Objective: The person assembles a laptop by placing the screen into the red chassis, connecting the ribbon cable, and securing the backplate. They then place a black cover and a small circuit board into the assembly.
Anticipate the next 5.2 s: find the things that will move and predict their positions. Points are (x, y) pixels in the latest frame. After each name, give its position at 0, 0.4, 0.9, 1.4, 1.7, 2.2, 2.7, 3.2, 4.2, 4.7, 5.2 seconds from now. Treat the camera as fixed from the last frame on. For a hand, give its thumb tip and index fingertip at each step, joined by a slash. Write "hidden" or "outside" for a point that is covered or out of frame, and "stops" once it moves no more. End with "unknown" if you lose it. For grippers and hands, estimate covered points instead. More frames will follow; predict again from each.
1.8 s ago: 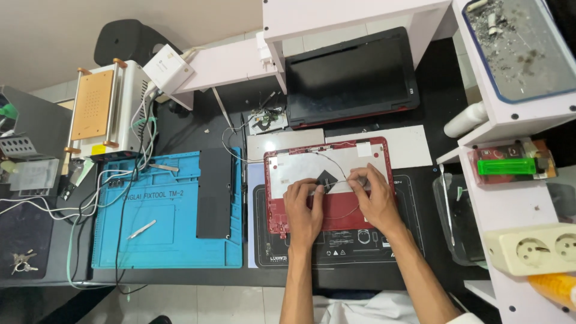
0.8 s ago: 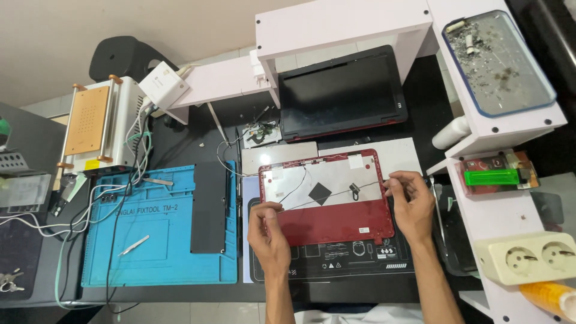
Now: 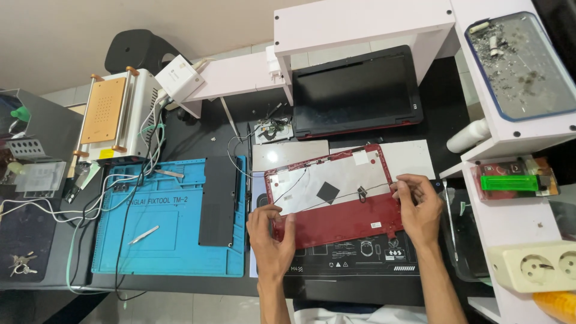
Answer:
thin black cable: (361, 191) (358, 191) (355, 187) (342, 183) (342, 184) (345, 185) (342, 187) (330, 170) (324, 167) (330, 171) (353, 181)
left hand: (292, 217)/(279, 221) (282, 216)/(273, 214) (280, 208)/(274, 206) (320, 210)/(304, 194) (318, 185)/(315, 167) (308, 179)/(304, 174) (308, 179)/(305, 172) (314, 185)/(314, 165) (310, 181)/(309, 162) (271, 178)/(267, 166) (268, 173)/(266, 173)
right hand: (401, 183)/(399, 179) (397, 182)/(395, 179) (393, 182)/(390, 177) (375, 187)/(373, 181) (370, 191)/(367, 183) (370, 191)/(367, 185) (365, 191)/(365, 182) (327, 173)/(329, 162) (335, 166)/(338, 164) (325, 175)/(328, 164) (310, 173)/(315, 156)

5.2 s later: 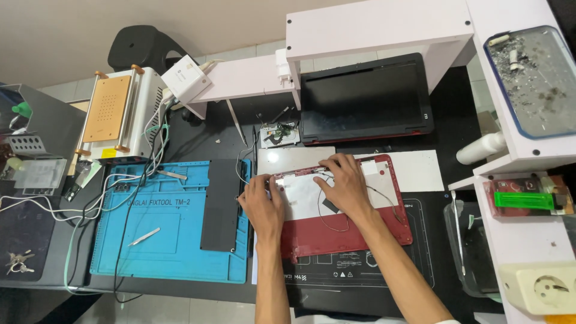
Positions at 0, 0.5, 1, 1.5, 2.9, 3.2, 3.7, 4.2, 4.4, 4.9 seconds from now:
thin white wire: (238, 167) (228, 179) (228, 179) (239, 182) (417, 202) (418, 206) (374, 126) stops
left hand: (274, 180)/(272, 180) (275, 178)/(274, 175) (278, 182)/(276, 180) (295, 190)/(289, 191) (291, 216)/(290, 214) (303, 235)/(303, 228) (319, 205)/(321, 183) (306, 221)/(305, 202) (285, 229)/(284, 217) (274, 228)/(273, 215)
right hand: (316, 181)/(322, 164) (322, 174)/(326, 167) (340, 160)/(341, 160) (368, 153)/(366, 155) (441, 185)/(432, 187) (430, 194)/(436, 186) (404, 208)/(386, 190) (402, 223)/(411, 200) (397, 226)/(402, 216) (397, 221)/(404, 204)

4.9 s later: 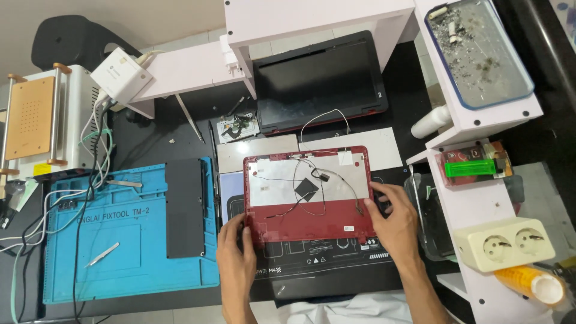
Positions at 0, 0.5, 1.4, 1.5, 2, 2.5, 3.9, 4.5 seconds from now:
red laptop lid shell: (309, 195) (312, 196) (321, 137) (322, 121) (325, 110) (323, 107) (320, 86) (318, 86)
left hand: (245, 229)/(243, 217) (240, 224)/(240, 213) (255, 161)/(252, 150) (256, 147)/(253, 137) (261, 133)/(258, 123) (257, 129)/(255, 118) (271, 119)/(261, 103) (208, 214)/(174, 205)
right hand: (365, 205)/(370, 187) (371, 210)/(376, 186) (395, 137)/(392, 124) (396, 126)/(393, 110) (395, 113)/(396, 97) (394, 111)/(394, 95) (379, 94)/(383, 75) (334, 127)/(328, 120)

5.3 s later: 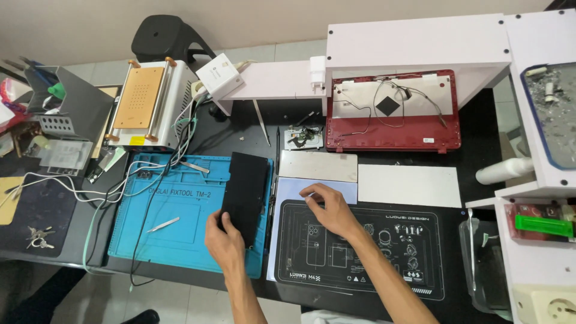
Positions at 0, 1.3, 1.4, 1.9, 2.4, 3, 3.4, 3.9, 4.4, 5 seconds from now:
black rectangular cover panel: (243, 200) (358, 176) (364, 165) (395, 126) (400, 114) (393, 113) stops
bunch of small hinges and cables: (301, 136) (301, 136) (301, 136) (301, 136) (301, 136) (301, 136) (301, 136) (301, 136) (301, 136) (336, 132)
left hand: (226, 214)/(220, 211) (310, 207)/(302, 189) (316, 206)/(309, 187) (326, 205)/(327, 193) (327, 205)/(327, 197) (323, 192)/(323, 183) (311, 146)/(298, 128) (307, 143)/(301, 133) (302, 135)/(290, 125) (309, 128)/(298, 119)
right hand: (308, 200)/(303, 195) (415, 181)/(408, 174) (423, 176)/(415, 168) (452, 139)/(444, 133) (448, 138)/(457, 124) (419, 158)/(416, 151) (354, 178)/(350, 173) (352, 160)/(348, 156) (319, 140)/(316, 129) (334, 136)/(337, 131)

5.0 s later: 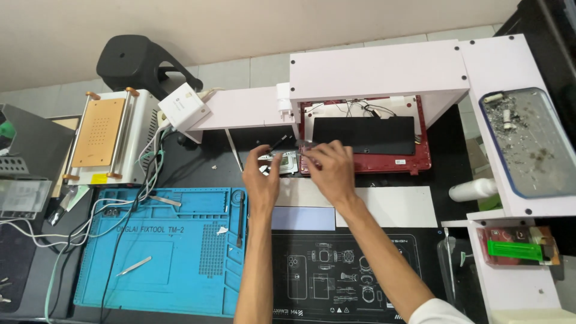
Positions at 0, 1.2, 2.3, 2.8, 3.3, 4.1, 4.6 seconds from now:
silver touchpad with green circuit board: (282, 163) (270, 165) (268, 165) (327, 155) (385, 143) stops
bunch of small hinges and cables: (306, 155) (325, 156) stops
left hand: (278, 155)/(266, 146) (257, 167)/(250, 157) (252, 165)/(246, 158) (300, 153)/(300, 146) (370, 148)/(363, 135) (276, 159)/(272, 148) (281, 166)/(266, 153)
right hand: (305, 160)/(307, 155) (284, 174)/(279, 156) (286, 178)/(276, 151) (347, 177)/(348, 143) (397, 164)/(409, 127) (381, 180)/(384, 178) (377, 190)/(378, 180)

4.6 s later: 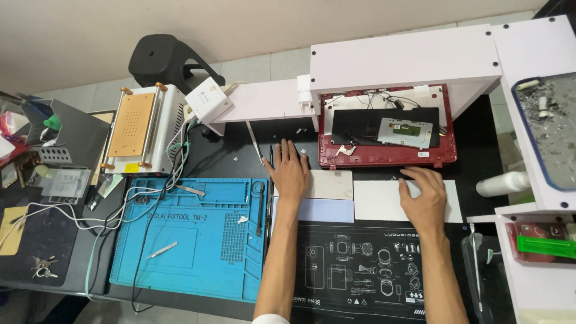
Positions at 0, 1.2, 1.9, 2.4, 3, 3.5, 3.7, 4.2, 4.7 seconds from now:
small black hinge cap: (402, 176) (410, 177) (385, 157) hidden hidden hidden hidden hidden hidden
small black hinge cap: (393, 178) (393, 178) (393, 178) (393, 178) (394, 175) (394, 176) (404, 183) (438, 186) (430, 186)
left hand: (303, 155)/(288, 142) (327, 178)/(322, 164) (325, 173)/(319, 162) (325, 172)/(319, 161) (320, 173)/(315, 163) stops
right hand: (403, 181)/(404, 171) (407, 178)/(418, 172) (413, 164)/(415, 154) (403, 183)/(409, 174) (392, 177)/(395, 178) (388, 177)/(395, 180) (402, 190)/(406, 189) (453, 189)/(436, 173) (443, 192)/(426, 172)

